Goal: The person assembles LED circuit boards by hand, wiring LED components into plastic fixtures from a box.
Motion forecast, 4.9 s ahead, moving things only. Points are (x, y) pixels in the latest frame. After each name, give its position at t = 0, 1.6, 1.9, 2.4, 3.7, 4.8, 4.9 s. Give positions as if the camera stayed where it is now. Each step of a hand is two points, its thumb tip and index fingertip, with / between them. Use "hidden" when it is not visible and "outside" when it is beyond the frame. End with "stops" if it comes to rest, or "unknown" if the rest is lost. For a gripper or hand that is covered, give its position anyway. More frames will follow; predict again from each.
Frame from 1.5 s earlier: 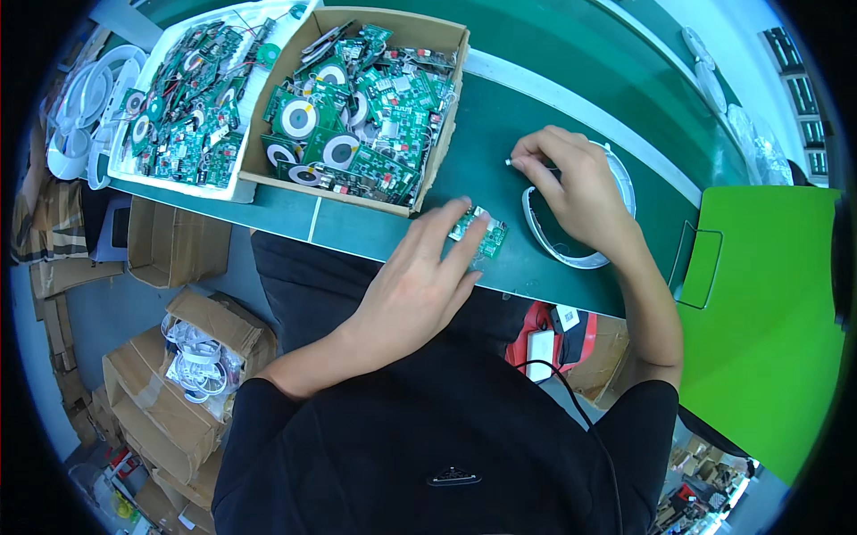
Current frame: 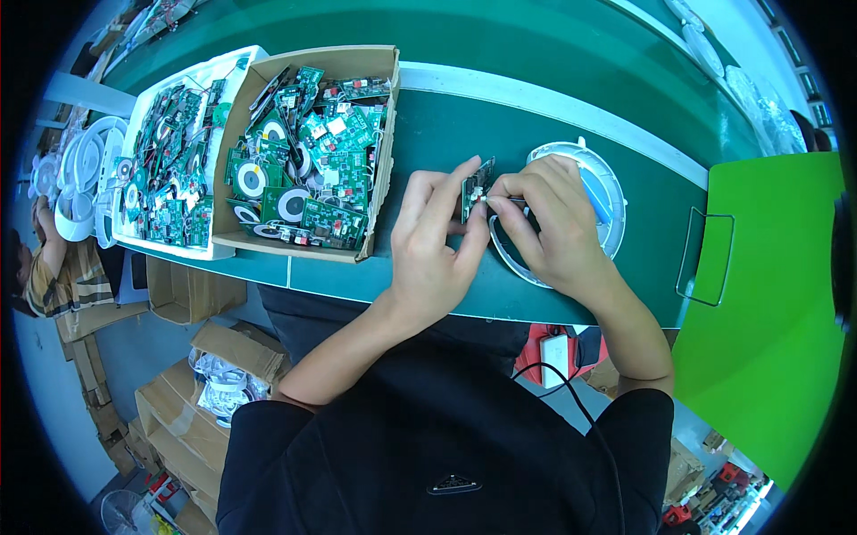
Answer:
green circuit board: (475, 190) (489, 210) (489, 207) (475, 186) (502, 189) (510, 192) (509, 192)
left hand: (472, 207)/(475, 161) (485, 228)/(495, 188) (485, 225)/(496, 185) (467, 200)/(476, 163) (485, 214)/(503, 170) (494, 218)/(510, 168) (493, 220)/(508, 169)
right hand: (495, 203)/(505, 195) (503, 215)/(506, 196) (506, 211)/(509, 192) (527, 194)/(522, 179) (516, 211)/(524, 205) (523, 212)/(532, 206) (523, 212)/(531, 206)

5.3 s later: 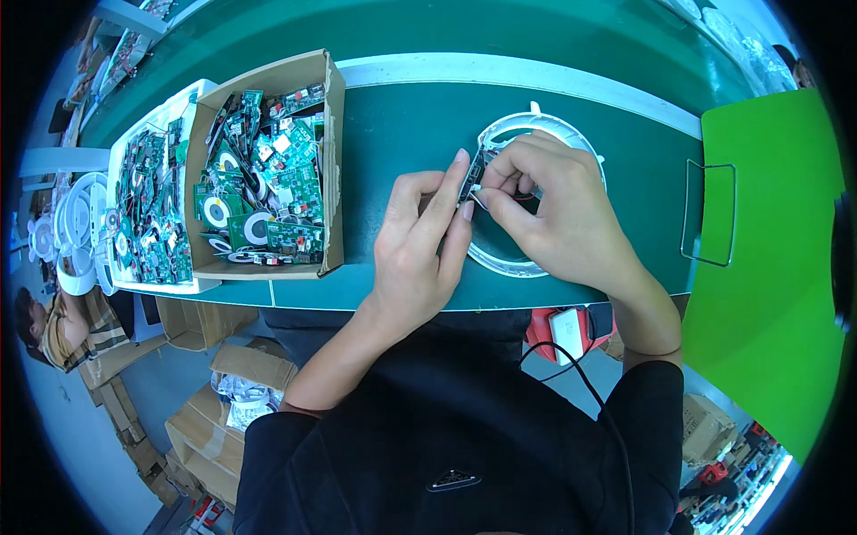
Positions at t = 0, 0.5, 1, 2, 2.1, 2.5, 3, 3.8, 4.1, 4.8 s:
green circuit board: (473, 177) (478, 174) (481, 177) (457, 165) (460, 173) (473, 181) (461, 168) (473, 161) (475, 162) (448, 156)
left hand: (461, 207)/(466, 153) (460, 208)/(472, 158) (466, 215)/(469, 157) (438, 164)/(433, 153) (441, 171)/(426, 175) (471, 191)/(453, 162) (450, 167)/(450, 129) (466, 178)/(460, 133) (465, 185)/(460, 135) (435, 277)/(403, 213)
right hand: (493, 193)/(502, 191) (498, 199)/(505, 196) (497, 196)/(504, 196) (499, 141)/(504, 139) (501, 138)/(508, 133) (500, 135)/(505, 127) (486, 146)/(493, 137) (483, 158)/(492, 146) (480, 159)/(488, 149) (534, 186)/(521, 84)

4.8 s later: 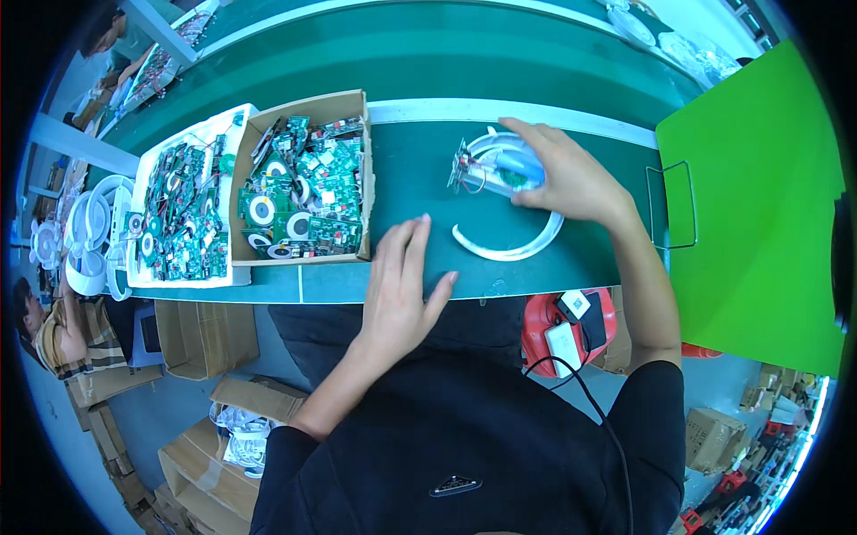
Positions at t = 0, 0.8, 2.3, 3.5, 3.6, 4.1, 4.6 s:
green circuit board: (459, 166) (605, 9) (605, 9) (605, 9) (605, 9) (605, 9) hidden
white plastic ring fixture with wires: (510, 193) outside stops
green circuit board with white ring: hidden hidden (289, 89) (318, 88) stops
left hand: (446, 274)/(423, 216) (264, 219)/(259, 191) (289, 94)/(278, 89) (316, 98)/(305, 88) stops
right hand: (522, 200)/(508, 121) (456, 110)/(461, 98) (459, 118)/(466, 102) (468, 114)/(473, 102) stops

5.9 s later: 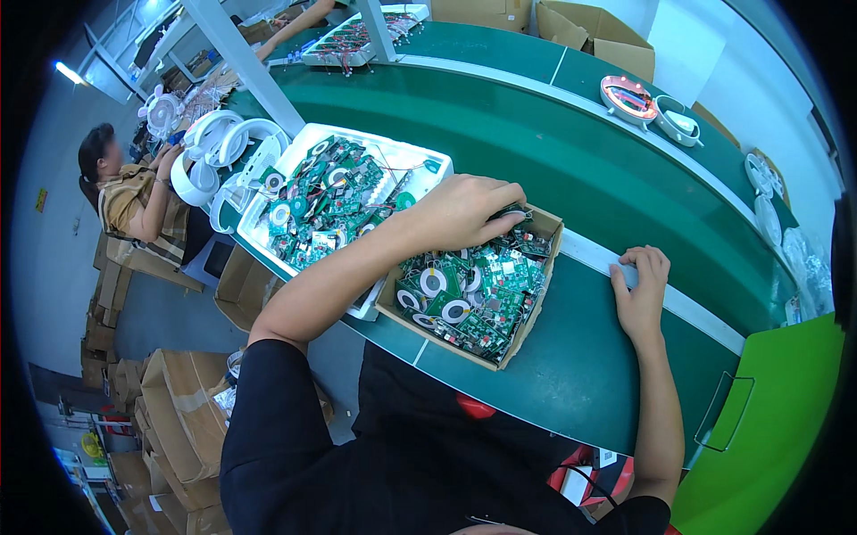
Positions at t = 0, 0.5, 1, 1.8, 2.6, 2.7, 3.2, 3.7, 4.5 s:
green circuit board with white ring: (513, 213) (514, 214) (514, 212) (514, 212) (504, 206) (519, 210) (569, 217) (599, 215) (600, 218)
left hand: (519, 222)/(516, 206) (519, 222)/(515, 207) (520, 221)/(516, 207) (518, 221)/(514, 206) (512, 213)/(508, 200) (524, 217)/(521, 203) (547, 205)/(563, 193) (521, 147)/(519, 110) (475, 132)/(471, 111)
right hand: (616, 270)/(626, 261) (618, 269)/(626, 261) (619, 270)/(627, 261) (619, 268)/(627, 260) (613, 260)/(621, 249) (609, 258)/(618, 246) (565, 244)/(578, 247) (590, 226)/(597, 237) (591, 229)/(597, 240)

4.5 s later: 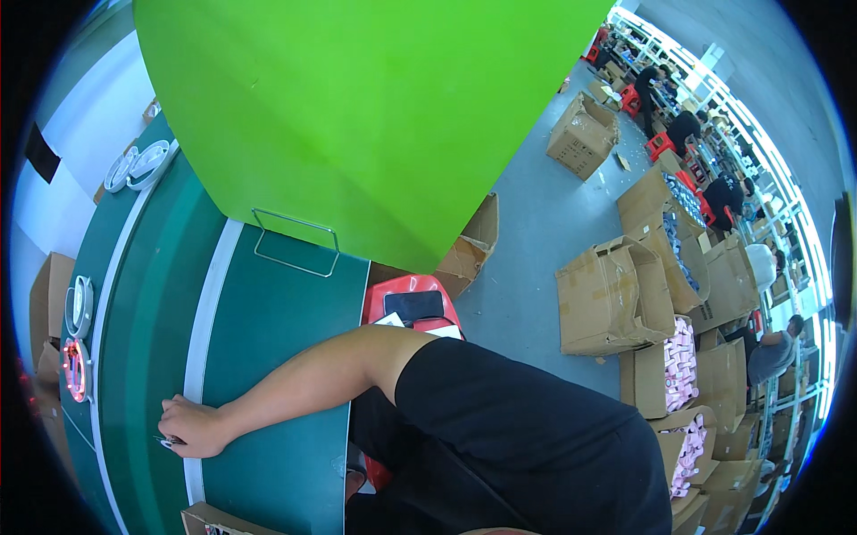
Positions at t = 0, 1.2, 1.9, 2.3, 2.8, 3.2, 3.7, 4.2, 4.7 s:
green circuit board with white ring: (167, 441) (145, 409) (135, 383) (250, 497) (277, 470) (254, 488) (272, 489) (272, 490) (247, 469)
white plastic ring fixture with wires: hidden (157, 478) (275, 446) (276, 467) (290, 414) (291, 433) (291, 437) (291, 440) (287, 449)
left hand: (162, 523)/(148, 522) (178, 516)/(171, 510) (333, 466)/(316, 450) (260, 503)/(239, 494) (282, 475)/(268, 475) (268, 494)/(250, 490) (293, 488)/(254, 500) (295, 484)/(250, 489) (261, 470)/(211, 468)
right hand: (179, 447)/(185, 441) (152, 413)/(158, 409) (140, 384)/(143, 372) (242, 493)/(241, 475) (235, 419)/(228, 415) (238, 441)/(233, 436) (240, 445)/(240, 441) (246, 452)/(245, 448) (250, 461)/(244, 458)

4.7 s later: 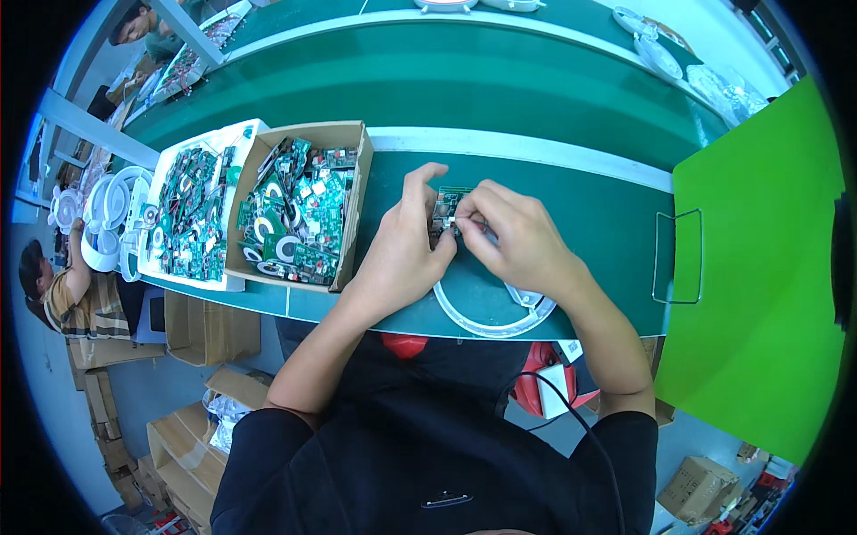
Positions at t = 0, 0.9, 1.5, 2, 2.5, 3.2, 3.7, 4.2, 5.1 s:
green circuit board with white ring: (449, 214) (462, 199) (446, 218) (438, 206) (445, 201) (451, 188) (451, 194) (457, 194) (469, 196)
white plastic ring fixture with wires: (495, 272) (498, 270) (499, 269) (496, 261) stops
left hand: (447, 232)/(440, 166) (455, 228)/(461, 177) (439, 237)/(444, 200) (431, 222)/(430, 203) (438, 217)/(435, 200) (449, 197)/(445, 177) (449, 209)/(447, 184) (453, 212)/(454, 181) (457, 218)/(463, 182)
right hand: (466, 222)/(471, 215) (473, 220)/(481, 215) (484, 196)/(488, 187) (482, 199)/(472, 171) (490, 181)/(490, 173) (468, 195)/(475, 183) (470, 201)/(472, 193) (472, 201)/(478, 194) (478, 206)/(486, 203)

